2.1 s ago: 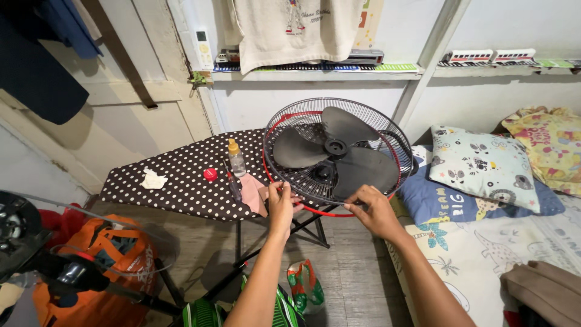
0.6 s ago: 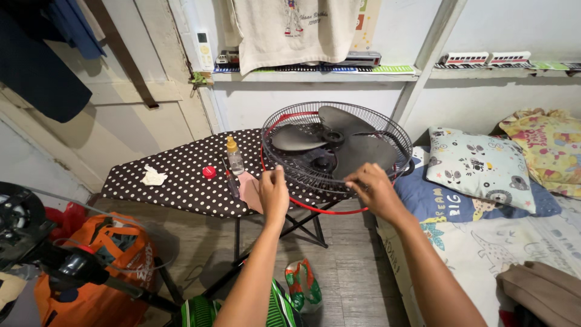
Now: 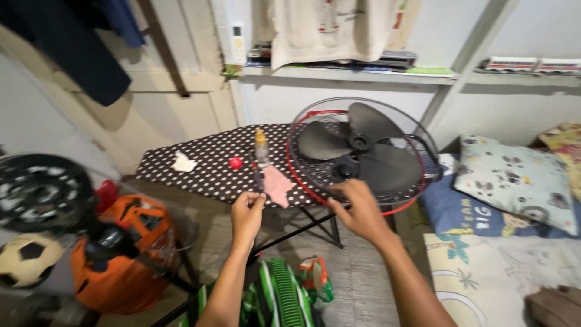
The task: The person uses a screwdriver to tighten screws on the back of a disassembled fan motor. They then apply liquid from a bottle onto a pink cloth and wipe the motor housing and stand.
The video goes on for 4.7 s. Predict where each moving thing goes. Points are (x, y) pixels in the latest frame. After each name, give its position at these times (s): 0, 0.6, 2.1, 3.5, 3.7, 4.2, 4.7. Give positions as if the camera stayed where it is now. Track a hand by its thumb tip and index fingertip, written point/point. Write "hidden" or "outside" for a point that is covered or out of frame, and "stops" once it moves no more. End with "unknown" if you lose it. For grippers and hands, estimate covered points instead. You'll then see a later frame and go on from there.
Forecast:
pink cloth: (277, 185) (283, 180) (210, 245) (142, 271) (129, 276) (142, 286) (152, 232)
clear spray bottle with yellow cap: (261, 149) (261, 149) (261, 149) (253, 147) (207, 207) (179, 253) (159, 220)
left hand: (264, 196)/(263, 199) (248, 222)/(253, 222) (169, 249)/(197, 236) (114, 280)/(127, 256) (87, 284)/(104, 253) (59, 305)/(131, 264) (165, 246)/(179, 230)
right hand: (332, 204)/(333, 190) (291, 187)/(290, 189) (228, 224)/(230, 213) (242, 146)/(253, 136) (192, 199)/(196, 191) (157, 254)/(162, 252) (132, 218)/(137, 220)

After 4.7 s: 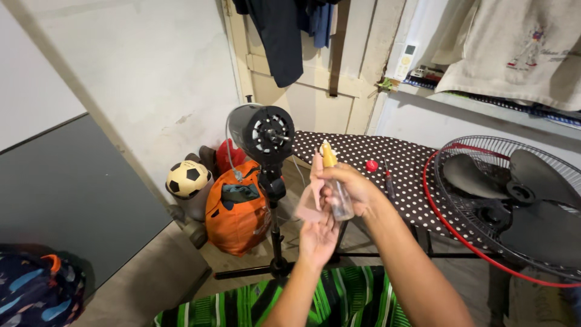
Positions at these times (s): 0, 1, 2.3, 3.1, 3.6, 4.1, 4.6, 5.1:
pink cloth: (312, 193) (306, 197) (311, 200) (319, 196) (351, 192) (381, 190) (372, 185) (368, 185)
clear spray bottle with yellow cap: (336, 183) (377, 198) (348, 226) (369, 205) (383, 191) (412, 202) (412, 197) hidden
left hand: (309, 209)/(322, 201) (286, 185)/(304, 176) (283, 186)/(307, 179) (296, 186)/(322, 177) (328, 174)/(356, 170) (357, 170)/(391, 169) (347, 165)/(378, 161) (342, 165)/(375, 161)
right hand: (319, 174)/(317, 178) (383, 178)/(374, 165) (346, 206)/(338, 194) (331, 201)/(327, 189) (383, 195)/(383, 180) (412, 199)/(411, 186) (411, 199)/(411, 188) (406, 198)/(407, 185)

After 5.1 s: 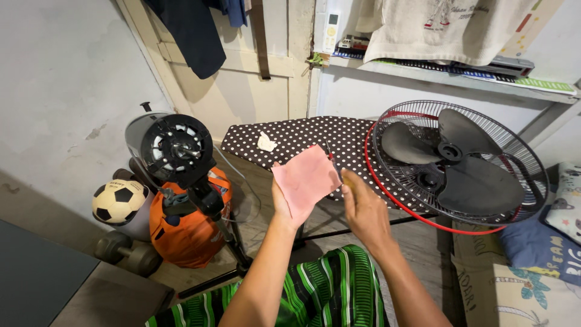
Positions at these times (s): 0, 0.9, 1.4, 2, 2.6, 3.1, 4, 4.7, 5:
pink cloth: (307, 180) (309, 184) (304, 185) (294, 180) (296, 181) (297, 183) (298, 179) (259, 194) (259, 207)
left hand: (275, 165)/(310, 152) (280, 165)/(312, 162) (271, 164)/(307, 156) (263, 163)/(294, 152) (270, 164)/(302, 153) (270, 164)/(304, 159) (267, 160)/(299, 153) (254, 187)/(260, 193) (244, 195)/(259, 186)
right hand: (346, 187)/(345, 173) (323, 197)/(322, 184) (341, 182)/(341, 170) (328, 195)/(327, 184) (310, 186)/(309, 175) (318, 182)/(316, 170) (306, 202)/(304, 189) (348, 132)/(362, 120) (335, 136)/(366, 117)

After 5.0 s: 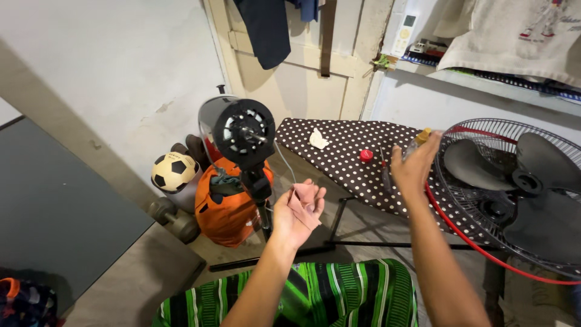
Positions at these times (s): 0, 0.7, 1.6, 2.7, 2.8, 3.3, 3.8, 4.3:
pink cloth: (305, 203) (291, 223) (299, 219) (262, 177) (259, 184) (257, 190) (255, 197) (255, 186)
left hand: (292, 189)/(308, 183) (275, 201)/(284, 200) (257, 195)/(248, 185) (255, 178)/(248, 167) (254, 176)/(247, 163) (254, 182)/(245, 166) (254, 183)/(243, 165) (247, 187)/(234, 169)
right hand: (395, 145)/(435, 130) (310, 200)/(309, 207) (321, 201)/(295, 194) (269, 163)/(263, 157) (269, 168)/(262, 158) (261, 166)/(252, 166) (265, 187)/(262, 171) (284, 174)/(257, 161)

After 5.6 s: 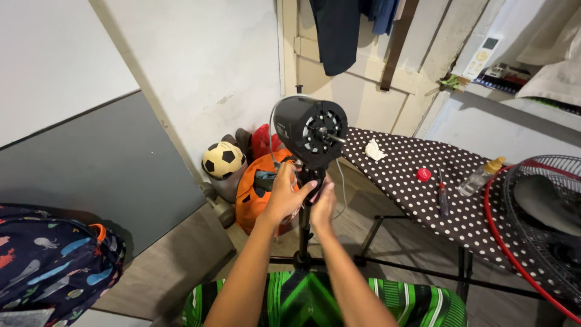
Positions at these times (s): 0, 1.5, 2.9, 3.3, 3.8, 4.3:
pink cloth: (317, 193) (316, 190) (324, 200) (326, 183) (333, 216) (319, 234)
left hand: (315, 184)/(299, 171) (293, 176)/(297, 171) (315, 190)/(296, 172) (286, 173)/(298, 173) (279, 198)/(289, 194) (294, 213)/(296, 216)
right hand: (332, 185)/(320, 173) (325, 186)/(320, 168) (347, 184)/(321, 177) (297, 195)/(324, 176) (349, 210)/(339, 200) (328, 220)/(323, 217)

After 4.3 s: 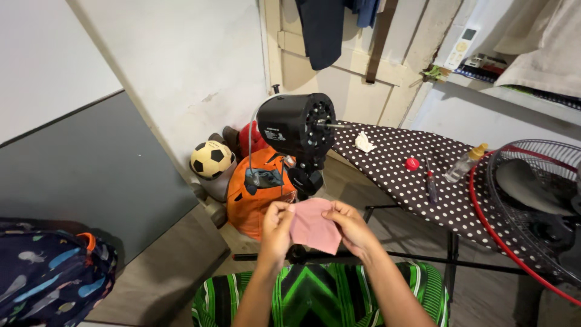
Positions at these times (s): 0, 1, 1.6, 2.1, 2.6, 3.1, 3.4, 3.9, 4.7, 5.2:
pink cloth: (315, 225) (277, 210) (306, 179) (314, 172) (310, 180) (297, 176) (299, 162) (305, 166) (317, 168) (312, 172)
left hand: (290, 207)/(292, 209) (264, 201)/(274, 182) (294, 173)/(284, 167) (317, 179)/(301, 161) (299, 169)/(290, 154) (295, 178)/(289, 168) (305, 173)/(298, 158) (303, 166)/(299, 155) (333, 184)/(309, 163) (322, 189)/(305, 162)
right hand: (323, 211)/(318, 208) (342, 175)/(351, 165) (318, 158)/(304, 168) (320, 160)/(308, 167) (317, 160)/(308, 169) (319, 161)/(307, 172) (319, 163)/(307, 171) (318, 161)/(306, 170) (318, 173)/(312, 169) (321, 164)/(309, 171)

